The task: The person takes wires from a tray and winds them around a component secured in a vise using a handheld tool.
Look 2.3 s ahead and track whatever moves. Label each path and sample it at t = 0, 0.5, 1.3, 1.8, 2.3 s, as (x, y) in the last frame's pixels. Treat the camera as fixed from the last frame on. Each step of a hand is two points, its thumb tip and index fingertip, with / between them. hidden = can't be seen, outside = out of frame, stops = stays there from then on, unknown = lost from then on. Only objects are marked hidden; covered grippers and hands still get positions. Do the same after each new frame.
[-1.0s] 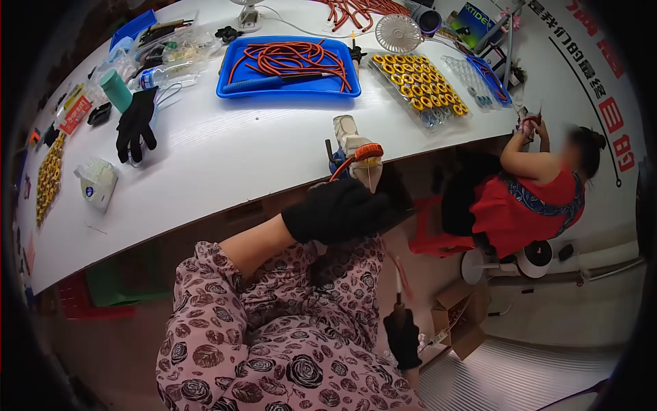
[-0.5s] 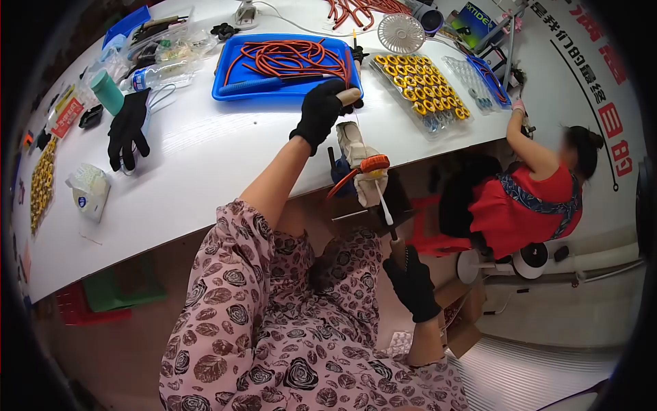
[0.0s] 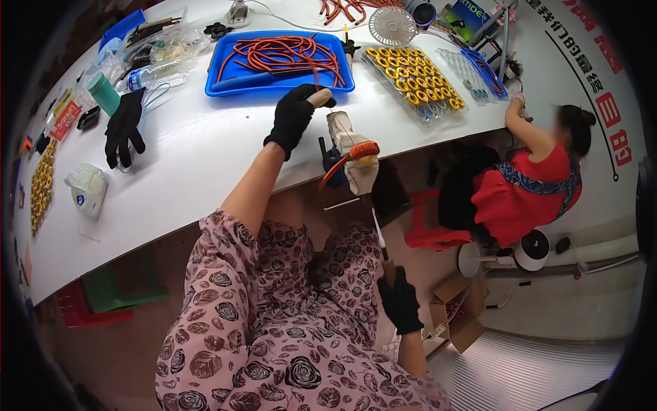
wooden-handled metal tool: (386, 257) (384, 207) (388, 292) (389, 227) (397, 222)
thin reddish binding strip: (315, 76) (338, 45) (373, 264) (338, 60) (342, 53)
left hand: (331, 94)/(333, 97) (345, 74)/(343, 76) (361, 215)/(381, 203) (337, 69)/(342, 70) (349, 70)/(344, 56)
right hand: (380, 278)/(391, 266) (381, 233)/(391, 217) (380, 308)/(392, 301) (381, 254)/(395, 244) (385, 247)/(399, 240)

